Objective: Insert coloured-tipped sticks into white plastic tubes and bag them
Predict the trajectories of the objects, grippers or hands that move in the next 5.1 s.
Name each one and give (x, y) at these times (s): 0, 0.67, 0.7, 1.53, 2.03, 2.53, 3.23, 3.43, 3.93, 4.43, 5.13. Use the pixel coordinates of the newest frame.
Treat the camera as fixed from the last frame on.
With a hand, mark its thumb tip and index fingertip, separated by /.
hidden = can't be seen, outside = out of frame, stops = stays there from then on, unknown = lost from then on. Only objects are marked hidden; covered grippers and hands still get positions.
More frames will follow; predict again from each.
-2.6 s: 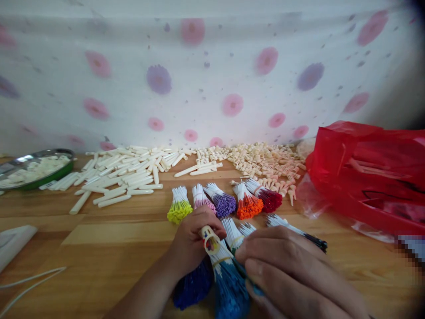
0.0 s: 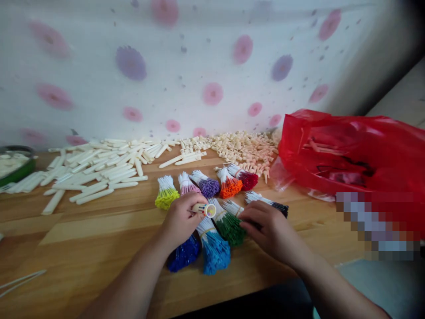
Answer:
white slotted plastic tube: (203, 209) (218, 234) (218, 234) (195, 215) (185, 202) (190, 206) (194, 211) (194, 211) (195, 206) (196, 197) (195, 197)
green-tipped stick: hidden hidden hidden (230, 219) (206, 201) (206, 205) (208, 214) (208, 214) (204, 206) (206, 196) hidden
left hand: (204, 207)/(207, 210) (211, 230)/(233, 226) (211, 230)/(233, 226) (210, 211)/(214, 211) (206, 205)/(205, 214) (203, 199)/(203, 202) (204, 201)/(206, 206) (204, 201)/(206, 206) (203, 200)/(203, 203) (195, 202)/(200, 188) (193, 200)/(194, 187)
right hand: (242, 221)/(237, 220) (236, 221)/(236, 227) (236, 221)/(236, 227) (252, 212)/(251, 223) (210, 201)/(205, 195) unknown

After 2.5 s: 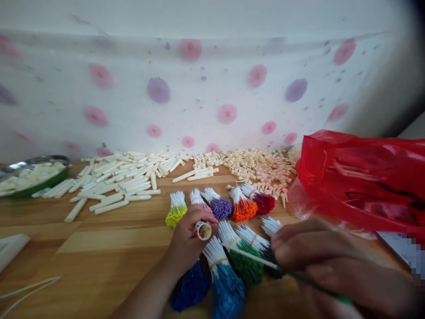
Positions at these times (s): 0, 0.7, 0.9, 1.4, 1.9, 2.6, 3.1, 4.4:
white slotted plastic tube: (203, 229) (207, 235) (207, 236) (208, 230) (210, 220) (209, 220) (216, 238) (264, 282)
green-tipped stick: (222, 232) (227, 248) (228, 249) (222, 236) (222, 223) hidden hidden hidden
left hand: (217, 223)/(217, 226) (218, 226)/(220, 231) (218, 226)/(220, 231) (216, 223)/(216, 227) (209, 227)/(214, 211) (207, 224)/(208, 209) (217, 230)/(221, 226) (249, 270)/(265, 261)

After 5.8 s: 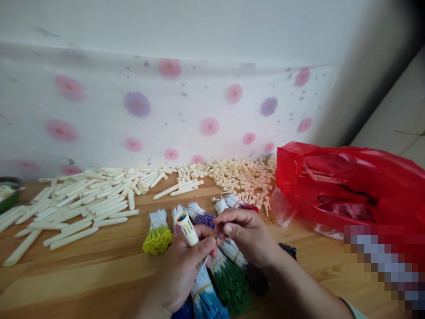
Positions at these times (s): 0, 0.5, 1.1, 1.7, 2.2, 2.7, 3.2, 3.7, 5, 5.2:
white slotted plastic tube: (189, 230) (192, 246) (199, 248) (202, 230) (205, 227) (204, 224) (205, 225) (230, 262) (275, 273) (245, 259)
dark-brown-tipped stick: (212, 245) (214, 251) (216, 263) (213, 234) hidden hidden hidden hidden hidden hidden
black-tipped stick: hidden hidden hidden hidden hidden hidden hidden hidden (323, 257) (291, 254)
left hand: (217, 238)/(215, 247) (212, 233)/(207, 241) (210, 236)/(210, 238) (202, 236)/(206, 216) (203, 231)/(204, 219) (198, 228)/(199, 216) (200, 228)/(202, 219) (219, 258)/(239, 254) (266, 273)/(274, 265) unknown

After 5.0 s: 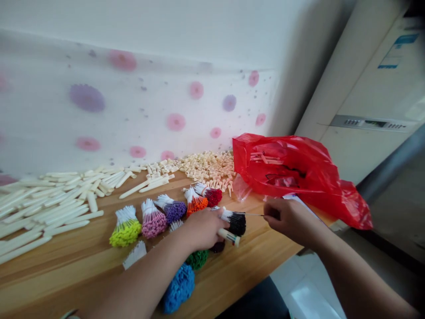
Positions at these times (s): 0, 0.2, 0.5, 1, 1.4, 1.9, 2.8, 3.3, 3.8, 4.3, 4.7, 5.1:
white slotted plastic tube: (226, 235) (202, 230) (156, 220) (135, 226) (144, 232) (147, 231) (151, 225) (151, 222) (151, 219) (151, 222) (141, 223) (145, 228)
black-tipped stick: (256, 214) (232, 215) (175, 221) (159, 226) (166, 219) (160, 220) (146, 221) (154, 218) hidden hidden hidden hidden
right hand: (268, 216)/(269, 221) (243, 218)/(243, 222) (179, 225)/(176, 220) (168, 215)/(162, 203) (176, 207)/(173, 209) unknown

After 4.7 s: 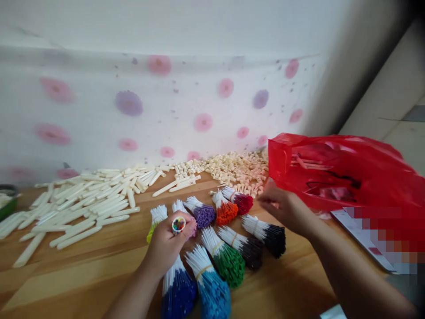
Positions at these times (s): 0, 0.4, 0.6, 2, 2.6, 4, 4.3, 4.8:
white slotted plastic tube: (178, 225) (181, 230) (182, 229) (193, 239) (195, 240) (203, 230) (207, 233) (208, 233)
small cream plastic cap: hidden hidden hidden (192, 242) (193, 239) (210, 218) stops
left hand: (192, 221)/(192, 230) (196, 224)/(197, 229) (196, 224)/(197, 229) (197, 237)/(201, 241) (202, 237)/(202, 243) (209, 236)/(206, 242) (210, 236)/(211, 252) (213, 239)/(213, 251)
right hand: (262, 204)/(258, 204) (271, 246)/(263, 227) (270, 237)/(263, 226) (207, 253)/(191, 250) (207, 249)/(187, 235) (210, 211)/(214, 220) (211, 211)/(211, 215) (212, 213)/(215, 219)

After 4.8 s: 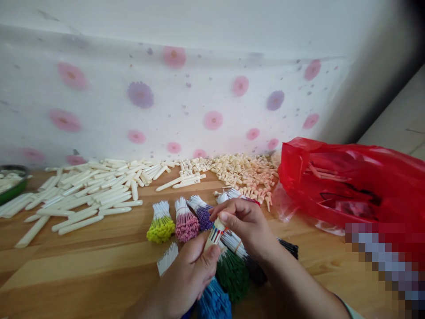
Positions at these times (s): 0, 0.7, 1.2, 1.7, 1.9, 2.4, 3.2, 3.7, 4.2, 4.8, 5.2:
white slotted plastic tube: (214, 237) (213, 252) (210, 249) (208, 241) (205, 239) (203, 239) (214, 246) hidden hidden hidden hidden
small cream plastic cap: (220, 223) (222, 244) (217, 240) (212, 223) (209, 220) (207, 216) (221, 231) hidden hidden hidden hidden
white slotted plastic tube: (187, 183) (187, 183) (187, 183) (187, 183) (187, 183) (187, 183) (187, 183) (187, 183) (187, 183) (184, 185) (159, 197)
left hand: (218, 244)/(217, 257) (221, 273)/(218, 273) (224, 259)/(228, 250) (215, 249)/(213, 258) (216, 250)/(211, 257) (222, 263)/(210, 258) (223, 261)/(221, 264) unknown
right hand: (220, 216)/(223, 223) (232, 247)/(221, 245) (221, 239)/(219, 247) (221, 222)/(212, 215) (210, 238)/(206, 220) (209, 233)/(205, 206) (213, 257)/(205, 239) (344, 164)/(344, 164) (261, 198)/(259, 199) (186, 187)/(186, 182) (166, 195)/(162, 193)

